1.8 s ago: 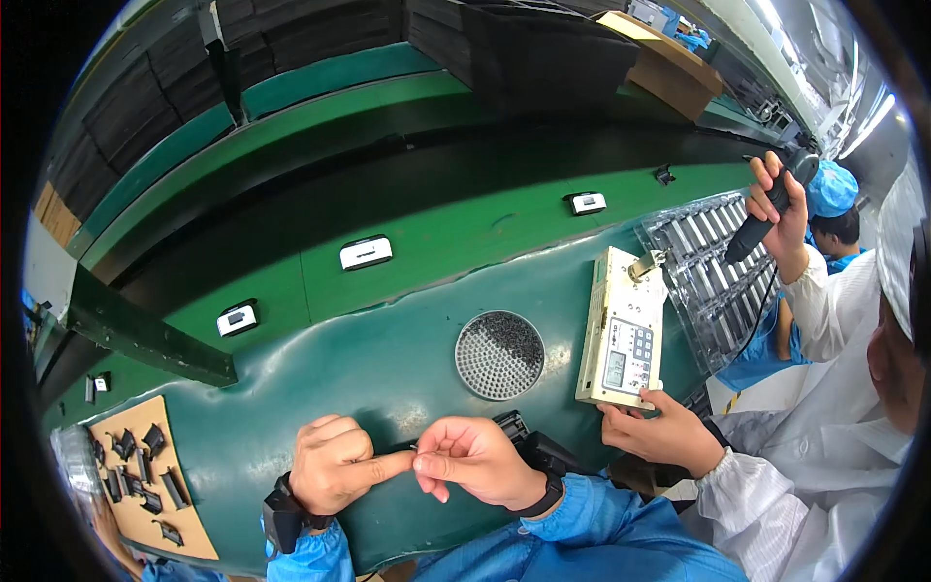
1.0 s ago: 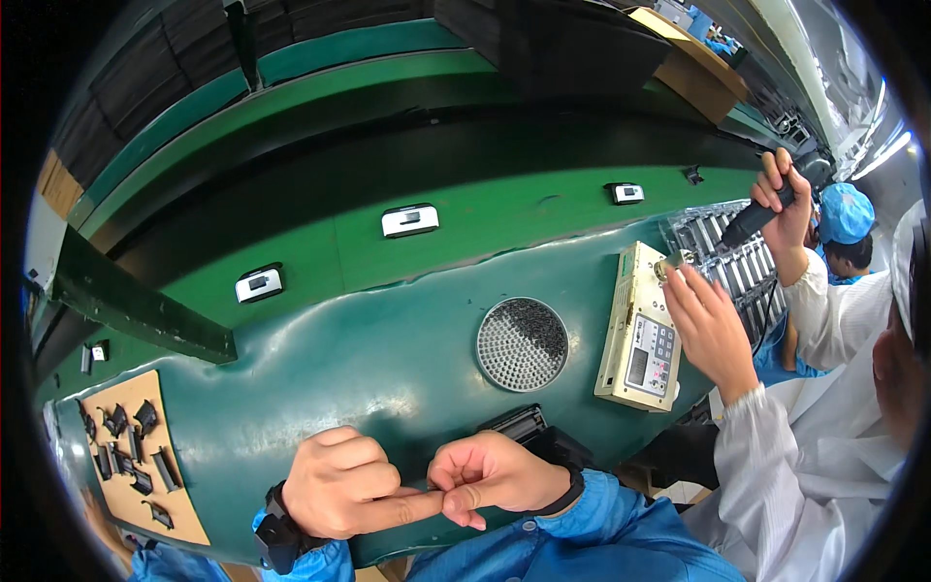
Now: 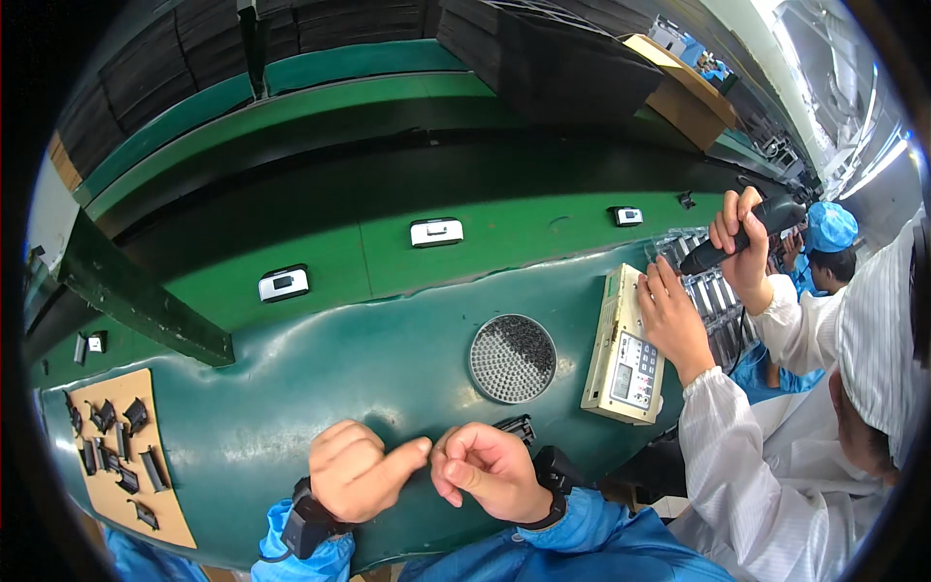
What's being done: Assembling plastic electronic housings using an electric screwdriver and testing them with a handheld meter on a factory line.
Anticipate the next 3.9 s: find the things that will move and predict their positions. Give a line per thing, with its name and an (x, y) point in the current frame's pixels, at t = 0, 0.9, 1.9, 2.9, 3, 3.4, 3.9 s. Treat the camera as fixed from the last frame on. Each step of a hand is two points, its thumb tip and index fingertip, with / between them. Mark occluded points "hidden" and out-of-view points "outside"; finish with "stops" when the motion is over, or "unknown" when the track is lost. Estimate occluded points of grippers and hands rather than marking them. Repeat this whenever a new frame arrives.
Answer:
left hand: (411, 459)/(427, 449) (424, 429)/(418, 422) (421, 432)/(420, 424) (429, 433)/(423, 426) stops
right hand: (453, 467)/(455, 466) (408, 504)/(415, 492) (402, 503)/(404, 491) (406, 506)/(410, 495) stops

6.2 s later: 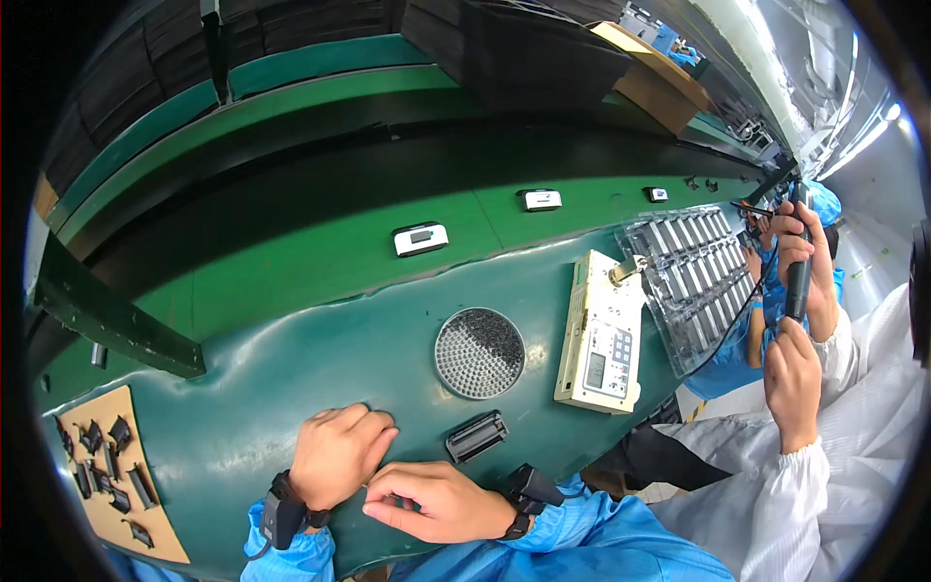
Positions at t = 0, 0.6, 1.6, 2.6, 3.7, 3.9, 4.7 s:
right hand: (374, 513)/(375, 500) (395, 514)/(397, 501) (398, 516)/(408, 503) (395, 518)/(403, 505) (392, 519)/(395, 507) (390, 518)/(390, 507) (370, 570)/(368, 551)

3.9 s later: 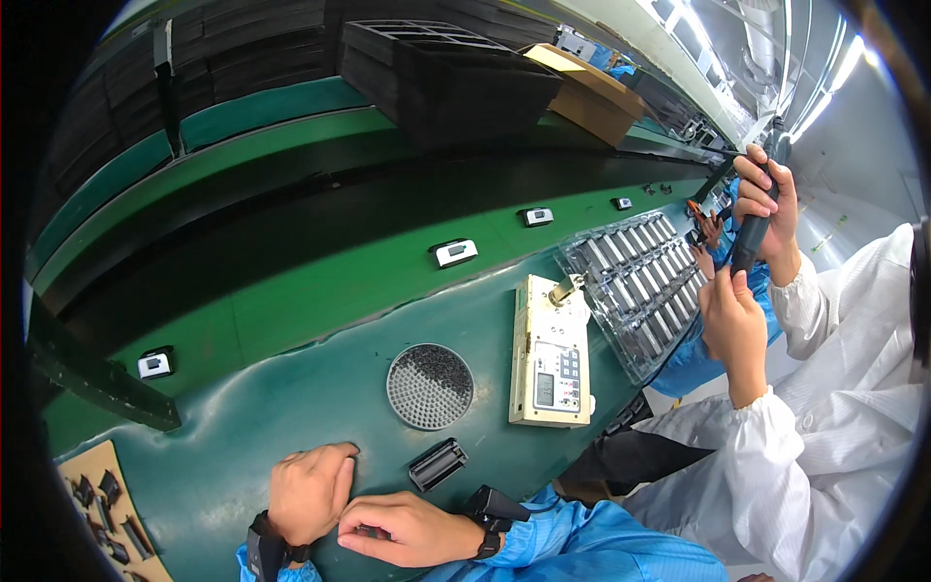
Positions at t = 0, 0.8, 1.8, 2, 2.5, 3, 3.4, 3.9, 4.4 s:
left hand: (351, 467)/(350, 456) (339, 473)/(347, 435) (336, 455)/(326, 435) (334, 460)/(324, 441) stops
right hand: (349, 543)/(349, 533) outside/(328, 568) (233, 517)/(228, 504) stops

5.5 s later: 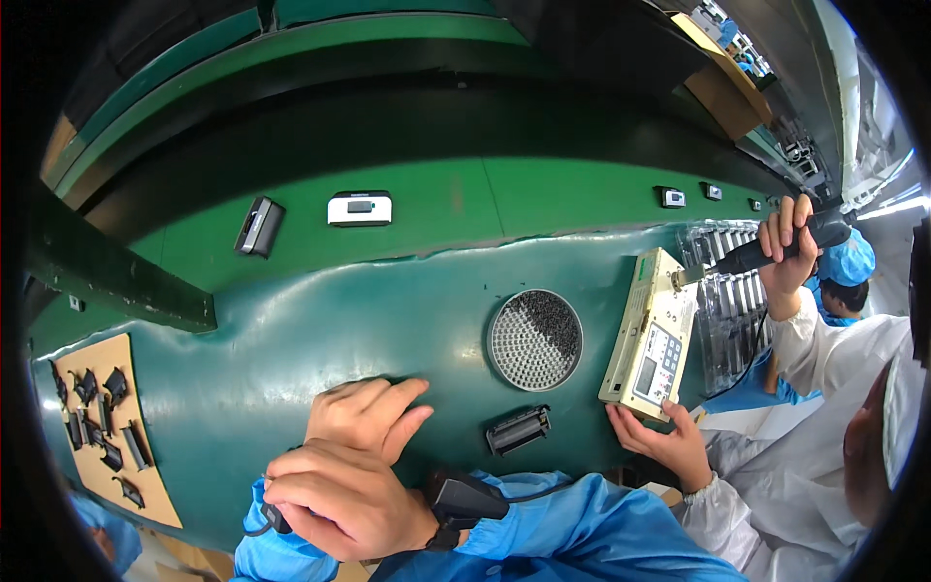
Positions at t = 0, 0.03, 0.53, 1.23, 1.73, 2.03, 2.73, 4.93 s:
left hand: (425, 413)/(417, 385) (426, 413)/(417, 385) (430, 375)/(418, 350) (442, 358)/(428, 338) (438, 363)/(424, 341) (433, 367)/(420, 346) (431, 368)/(417, 346) (442, 369)/(420, 344)
right hand: (285, 497)/(276, 487) (283, 495)/(275, 486) (319, 432)/(309, 414) (372, 396)/(365, 378) (286, 437)/(275, 421) (279, 436)/(272, 420) unknown

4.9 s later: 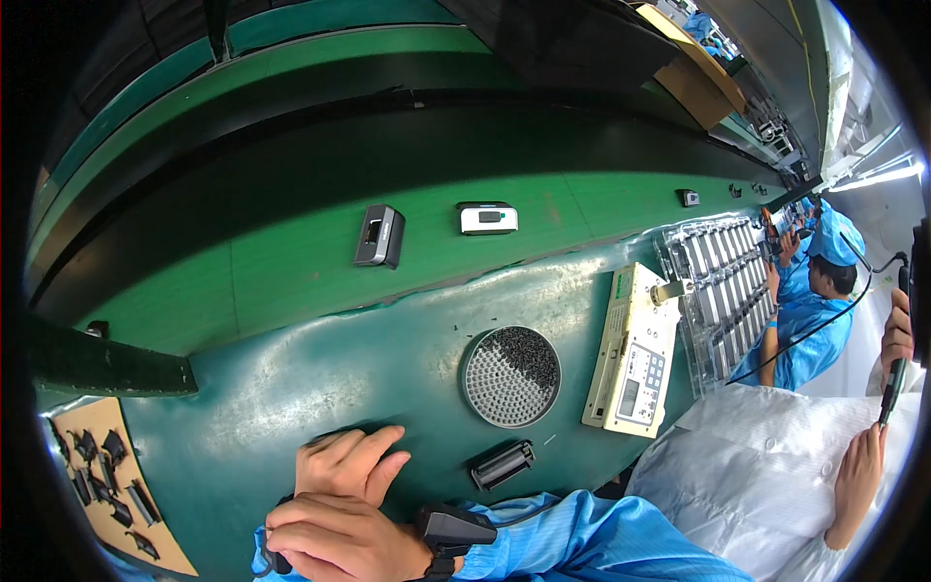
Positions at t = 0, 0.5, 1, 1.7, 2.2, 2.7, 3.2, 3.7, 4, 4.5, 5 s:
left hand: (411, 459)/(388, 434) (412, 460)/(389, 433) (411, 459)/(389, 433) (417, 492)/(397, 462) (396, 512)/(415, 476) (392, 491)/(415, 455) (396, 486)/(403, 458) (391, 479)/(396, 449) (389, 477)/(393, 445) (387, 460)/(391, 426) (376, 435)/(382, 405)
right hand: (282, 551)/(276, 545) (283, 554)/(277, 547) (284, 556)/(278, 552) outside outside outside outside outside/(275, 577) outside/(267, 567) (289, 564)/(264, 519) (637, 410)/(610, 409)

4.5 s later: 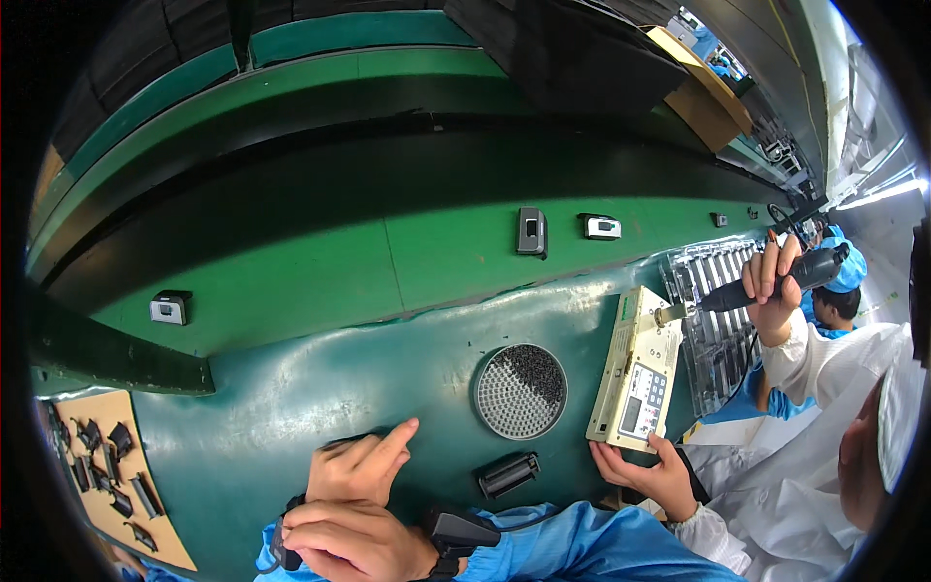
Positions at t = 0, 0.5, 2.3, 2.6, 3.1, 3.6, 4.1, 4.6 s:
left hand: (404, 455)/(411, 423) (395, 432)/(403, 405) (388, 442)/(398, 414) (394, 445)/(401, 414) (386, 450)/(391, 417) (389, 447)/(398, 416) stops
right hand: (312, 543)/(292, 502) (633, 420)/(607, 418) (391, 511)/(340, 528) (392, 518)/(347, 529) (383, 524)/(339, 532) (392, 516)/(351, 522) (382, 518)/(344, 521) (379, 525)/(343, 526)

